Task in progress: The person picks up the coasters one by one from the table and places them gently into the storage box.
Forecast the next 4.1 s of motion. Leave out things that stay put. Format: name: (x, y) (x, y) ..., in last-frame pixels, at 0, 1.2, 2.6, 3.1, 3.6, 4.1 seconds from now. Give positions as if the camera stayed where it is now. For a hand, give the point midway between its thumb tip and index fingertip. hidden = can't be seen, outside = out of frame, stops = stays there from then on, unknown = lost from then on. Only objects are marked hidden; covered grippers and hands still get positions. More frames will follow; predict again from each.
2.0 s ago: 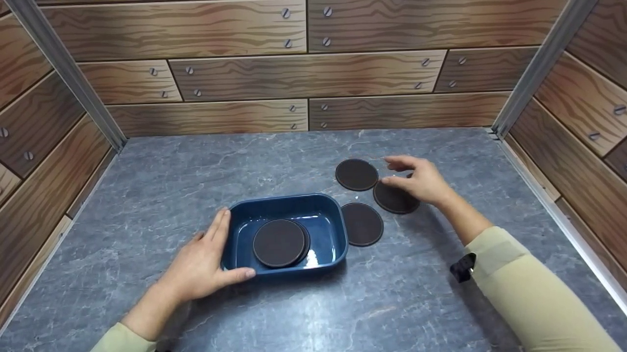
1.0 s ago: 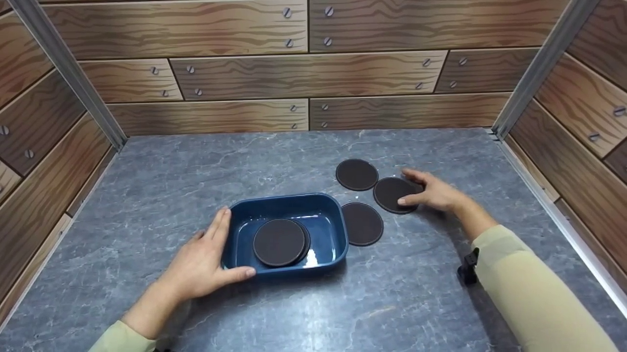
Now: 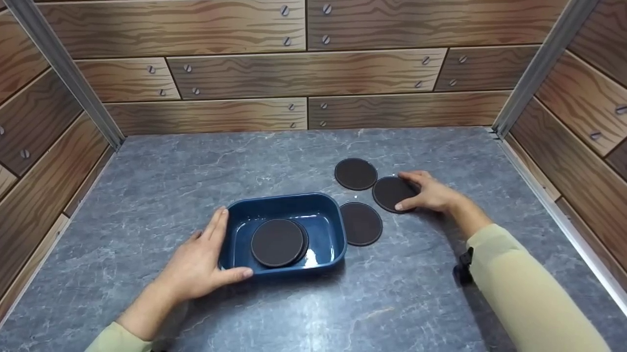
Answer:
round dark brown coaster: (395, 195) (396, 192) (401, 191) (394, 185) (364, 187) (328, 200)
right hand: (404, 194) (404, 194) (412, 190) (407, 184) (379, 184) (343, 197)

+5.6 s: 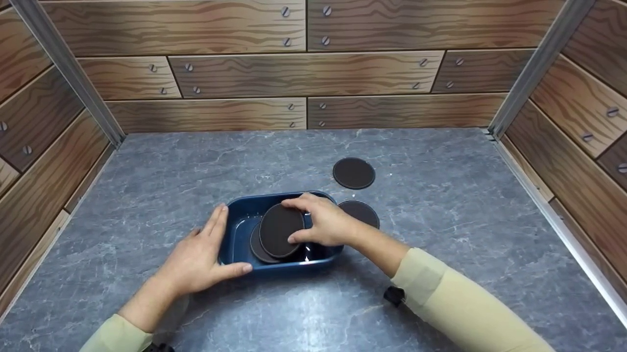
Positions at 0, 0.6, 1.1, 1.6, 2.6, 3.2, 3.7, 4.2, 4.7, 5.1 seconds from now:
right hand: (295, 225) (296, 218) (347, 188) (368, 204) (367, 217) (367, 218) (367, 219) (367, 220) (368, 217) (371, 214)

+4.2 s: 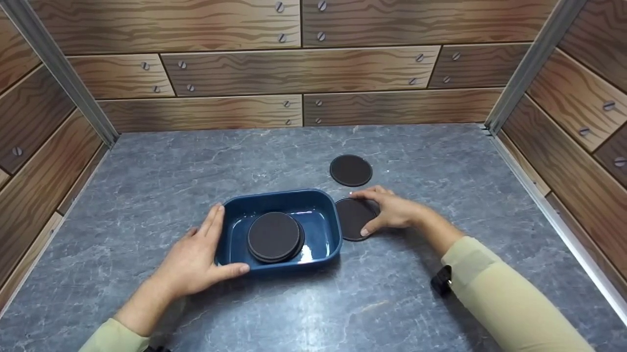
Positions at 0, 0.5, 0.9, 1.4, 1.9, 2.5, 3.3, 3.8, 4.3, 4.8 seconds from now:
round dark brown coaster: (355, 219) (355, 215) (357, 213) (365, 197) (357, 190) (331, 195) (293, 212) (284, 225) (279, 229) (274, 234)
right hand: (365, 218) (366, 214) (369, 212) (376, 195) (371, 189) (344, 193) (307, 208) (297, 221) stops

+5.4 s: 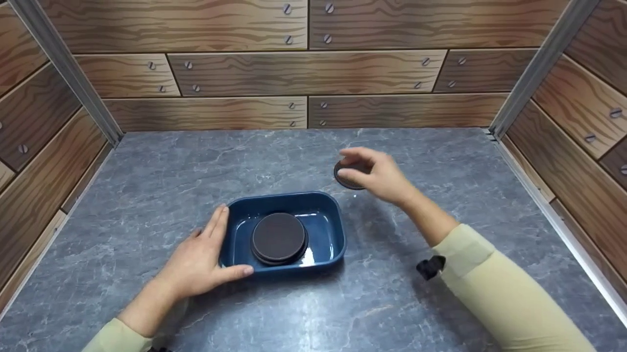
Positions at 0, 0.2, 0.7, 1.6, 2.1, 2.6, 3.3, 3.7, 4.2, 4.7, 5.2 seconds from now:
right hand: (347, 169) (357, 160) (368, 160) (371, 170) (367, 173) (367, 175) stops

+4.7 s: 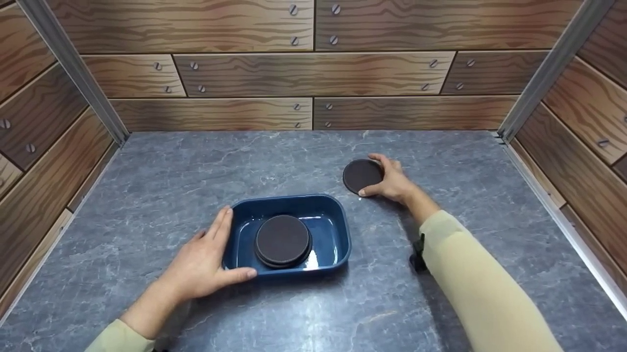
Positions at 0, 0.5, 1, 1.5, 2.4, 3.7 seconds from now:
round dark brown coaster: (363, 177) (367, 176) (367, 179) (362, 174) (318, 197) (284, 230)
right hand: (372, 180) (375, 180) (379, 179) (374, 174) (332, 196) (298, 227)

